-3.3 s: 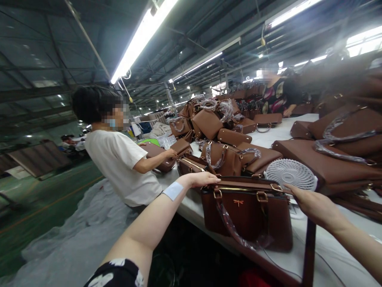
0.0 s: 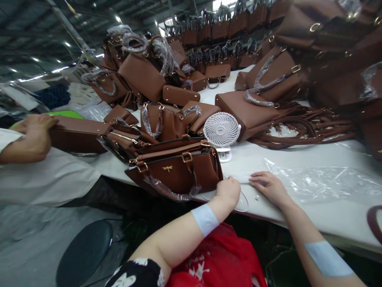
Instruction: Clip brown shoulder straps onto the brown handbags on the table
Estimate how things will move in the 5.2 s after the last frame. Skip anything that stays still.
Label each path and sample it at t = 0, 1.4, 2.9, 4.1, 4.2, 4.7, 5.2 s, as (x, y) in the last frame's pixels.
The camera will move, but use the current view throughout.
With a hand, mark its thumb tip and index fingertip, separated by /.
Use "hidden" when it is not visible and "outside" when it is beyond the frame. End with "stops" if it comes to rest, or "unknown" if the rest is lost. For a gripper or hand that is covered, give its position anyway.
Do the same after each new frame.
brown handbag with gold dragonfly: (174, 171) (174, 171) (174, 175) (166, 181) (168, 180) (169, 183) (168, 184)
brown shoulder strap: hidden (157, 235) (195, 194) hidden hidden hidden hidden
left hand: (233, 185)/(233, 186) (147, 227)/(158, 231) (139, 163)/(140, 162) (124, 161)/(128, 159) (127, 165)/(131, 160) (125, 169)/(133, 162) (126, 175)/(132, 165)
right hand: (252, 182)/(249, 181) (159, 230)/(149, 224) (137, 152)/(141, 157) (117, 165)/(131, 165) (120, 165)/(132, 165) (126, 169)/(132, 171) (125, 172)/(131, 175)

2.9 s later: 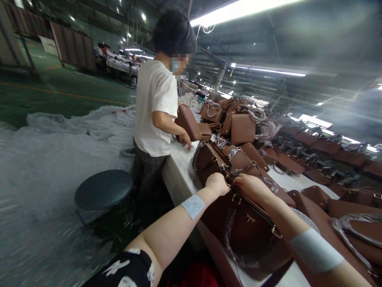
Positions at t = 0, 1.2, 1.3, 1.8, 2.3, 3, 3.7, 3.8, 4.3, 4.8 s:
brown shoulder strap: (278, 275) hidden hidden hidden hidden hidden (275, 278) (273, 279) (268, 282) (266, 283)
left hand: (230, 190)/(228, 188) (224, 179)/(223, 178) (222, 182)/(223, 180) (217, 183)/(222, 182) (216, 188)/(221, 184) (215, 187)/(221, 185) (215, 189)/(211, 191) (214, 188)/(210, 192) (226, 182)/(223, 190) (228, 187)/(224, 187)
right hand: (239, 184)/(234, 187) (224, 180)/(224, 185) (224, 181)/(224, 185) (224, 187)/(223, 191) (225, 189)/(223, 193) (223, 188)/(220, 191) (242, 204)/(233, 192) (239, 202)/(233, 197) (237, 190)/(232, 188) (227, 188)/(226, 189)

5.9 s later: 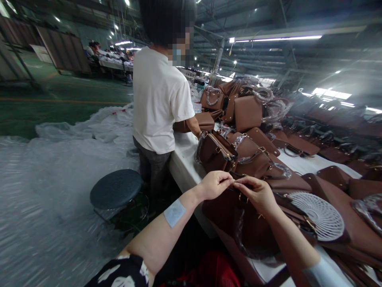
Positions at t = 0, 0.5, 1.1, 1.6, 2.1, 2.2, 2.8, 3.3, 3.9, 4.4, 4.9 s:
brown handbag with gold dragonfly: (252, 225) (256, 215) (259, 220) stops
brown shoulder strap: (279, 276) (279, 281) (291, 280) outside outside (239, 234) (204, 245) (220, 266) (208, 248) (191, 235) (197, 232)
left hand: (234, 182)/(233, 189) (232, 183)/(228, 189) (212, 176)/(210, 171) (249, 227)/(256, 210) outside/(276, 271) outside (167, 182)/(165, 178) (198, 242)/(199, 233) (186, 204)/(188, 198) (235, 285)/(234, 277) (243, 286)/(236, 284)
right hand: (235, 185)/(234, 185) (232, 185)/(232, 188) (325, 241)/(331, 229) (351, 286)/(341, 267) outside outside outside outside outside outside (247, 278)/(243, 284)

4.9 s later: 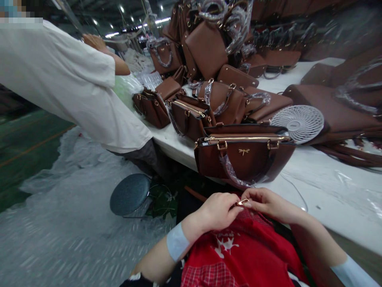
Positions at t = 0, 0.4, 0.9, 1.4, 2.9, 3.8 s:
brown handbag with gold dragonfly: (244, 155) (244, 155) (252, 160) (249, 163) (250, 162) (254, 163)
brown shoulder strap: (196, 194) (301, 137) (249, 178) (248, 177) (250, 184) (252, 181)
left hand: (242, 210)/(238, 211) (285, 141)/(277, 147) (301, 129)/(287, 136) (290, 136)/(285, 139) (296, 137)/(286, 139) (295, 143)/(284, 146)
right hand: (243, 204)/(243, 208) (319, 143)/(308, 148) (295, 141)/(289, 144) (297, 143)/(287, 142) (302, 137)/(294, 139) (302, 146)/(306, 131)

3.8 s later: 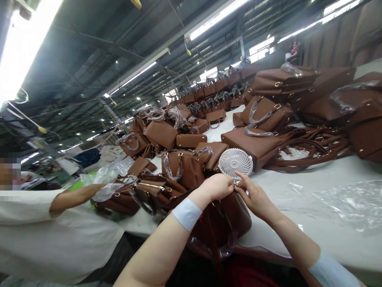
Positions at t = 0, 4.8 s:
left hand: (233, 187)/(230, 191) (159, 257)/(168, 232)

